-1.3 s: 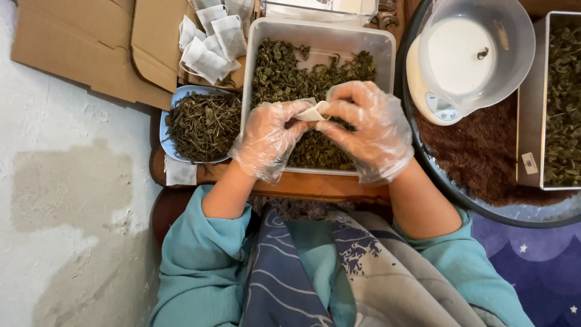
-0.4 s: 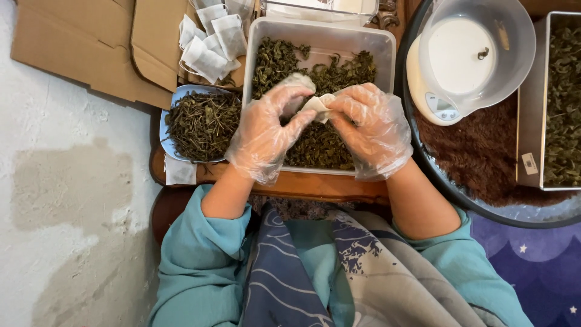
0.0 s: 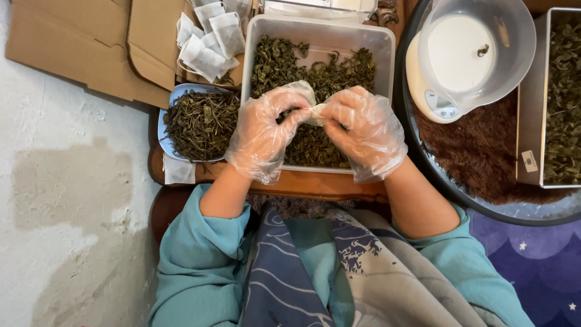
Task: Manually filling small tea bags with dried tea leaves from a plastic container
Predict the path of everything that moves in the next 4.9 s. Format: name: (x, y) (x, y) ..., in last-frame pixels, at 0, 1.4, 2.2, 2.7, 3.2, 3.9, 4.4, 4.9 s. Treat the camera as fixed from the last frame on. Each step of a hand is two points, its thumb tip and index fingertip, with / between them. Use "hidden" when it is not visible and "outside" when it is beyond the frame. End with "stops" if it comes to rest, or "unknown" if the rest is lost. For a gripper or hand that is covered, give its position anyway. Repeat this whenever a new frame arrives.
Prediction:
small white drawstring tea bag: (314, 114) (306, 96) (296, 89) (297, 90) (297, 90) (298, 90) (299, 91) (305, 92)
left hand: (317, 108)/(315, 103) (308, 103)/(302, 94) (300, 93)/(293, 84) (303, 94)/(296, 87) (304, 94)/(295, 84) (301, 96)/(293, 87) (305, 96)/(298, 89) (303, 101)/(297, 88)
right hand: (324, 115)/(322, 116) (331, 148)/(332, 109) (338, 103)/(339, 85) (310, 144)/(306, 108) (334, 108)/(337, 93) (313, 127)/(319, 122) (311, 136)/(314, 126) (316, 128)/(322, 124)

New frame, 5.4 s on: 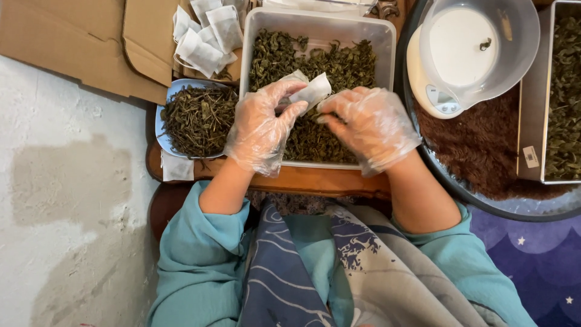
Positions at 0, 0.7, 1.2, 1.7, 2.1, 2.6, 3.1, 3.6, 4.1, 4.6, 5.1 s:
small white drawstring tea bag: (311, 92) (314, 99) (307, 102) (306, 104) (311, 103) (303, 99) (298, 92) (298, 91) (298, 90) (299, 91) (302, 94)
left hand: (310, 102)/(306, 83) (297, 108)/(305, 83) (310, 111)/(314, 92) (318, 112)/(318, 93) (324, 116)/(322, 91) (317, 102)/(316, 87) (310, 96)/(304, 83) (307, 95)/(303, 82) (306, 92)/(301, 82) (307, 95)/(302, 83) (311, 95)/(307, 84)
right hand: (326, 116)/(328, 115) (343, 92)/(343, 88) (326, 100)/(326, 97) (319, 102)/(323, 95) (326, 103)/(326, 100) (317, 107)/(315, 100) (306, 151)/(306, 126) (328, 111)/(325, 105) (334, 106)/(336, 106) (334, 109)/(333, 109) (335, 93)/(335, 88)

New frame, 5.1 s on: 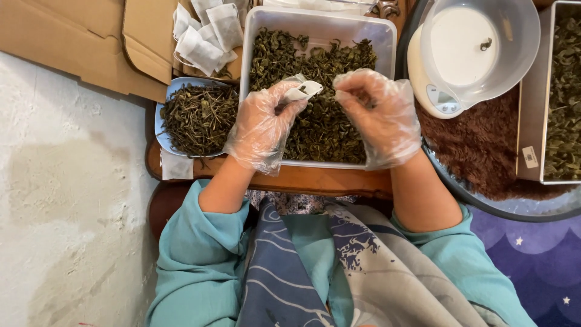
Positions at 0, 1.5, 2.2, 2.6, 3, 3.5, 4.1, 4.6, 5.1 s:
small white drawstring tea bag: (302, 92) (301, 92) (303, 91) (311, 100) (309, 106) (307, 106) (308, 103) (313, 101) (312, 109)
left hand: (311, 93)/(307, 82) (310, 96)/(306, 83) (308, 97)/(305, 83) (309, 107)/(313, 93) (315, 110)/(319, 97) (314, 110)/(320, 99) (315, 108)/(318, 95) (319, 100)/(317, 83) (307, 99)/(311, 96)
right hand: (335, 91)/(335, 86) (333, 92)/(335, 87) (322, 120)/(322, 113) (338, 98)/(336, 94) (329, 97)/(325, 91) (314, 113)/(320, 101) (322, 103)/(323, 94) (326, 102)/(328, 100) (323, 105)/(318, 108)

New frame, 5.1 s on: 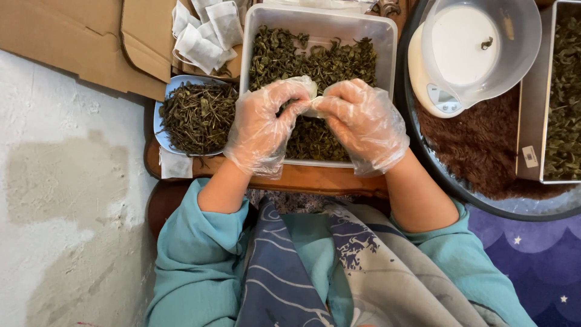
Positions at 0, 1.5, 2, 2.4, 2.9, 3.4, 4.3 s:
small white drawstring tea bag: (312, 107) (298, 87) (298, 87) (297, 86) (297, 85) (298, 86) (302, 89)
left hand: (308, 97)/(311, 95) (308, 92)/(300, 74) (308, 92)/(300, 74) (305, 92)/(299, 73) (307, 94)/(300, 76) (309, 90)/(299, 72) (314, 94)/(308, 76)
right hand: (323, 104)/(318, 107) (312, 141)/(311, 118) (326, 122)/(321, 110) (336, 93)/(337, 83) (311, 129)/(303, 119) (312, 128)/(313, 128) (326, 109)/(323, 106)

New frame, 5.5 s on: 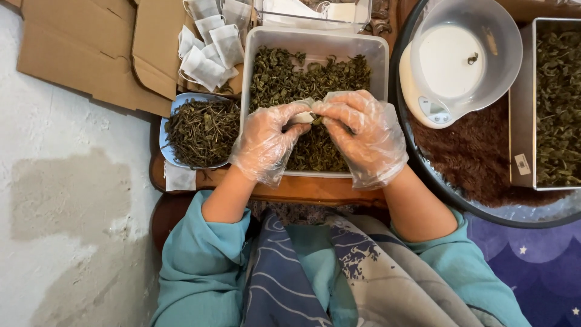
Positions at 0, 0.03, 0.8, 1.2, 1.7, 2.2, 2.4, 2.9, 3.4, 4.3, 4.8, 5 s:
right hand: (329, 113)/(320, 112) (328, 114)/(319, 111) (345, 102)/(332, 104) (335, 110)/(328, 99) (316, 120)/(319, 118) (318, 119)/(319, 119) (319, 119)/(320, 119) (318, 120)/(318, 119) (329, 110)/(323, 103) (323, 118)/(324, 108) (323, 117)/(324, 116) (320, 118)/(321, 117)

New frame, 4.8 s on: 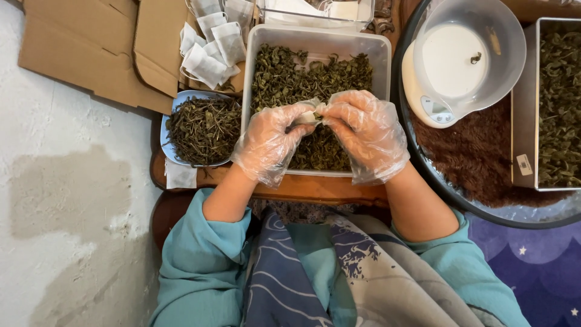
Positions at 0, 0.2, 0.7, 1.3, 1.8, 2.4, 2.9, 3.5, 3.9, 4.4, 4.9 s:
small white drawstring tea bag: (307, 117) (306, 120) (306, 117) (303, 114) (301, 117) (303, 111) (306, 115) (310, 113) (310, 109) stops
left hand: (316, 123)/(320, 108) (316, 126)/(318, 110) (318, 121)/(319, 114) (312, 118)/(314, 103) (318, 120)/(317, 103) (310, 117)/(310, 99) (320, 120)/(321, 102) (323, 127)/(324, 110) (317, 119)/(315, 108) (311, 110)/(311, 100) (313, 111)/(316, 103)
right hand: (325, 115)/(327, 115) (323, 117)/(324, 115) (322, 120)/(321, 116) (324, 115)/(326, 113) (322, 119)/(315, 108) (341, 97)/(337, 94) (323, 124)/(317, 115) (325, 119)/(317, 115) (335, 105)/(324, 99) (347, 95)/(346, 92) (330, 112)/(324, 109)

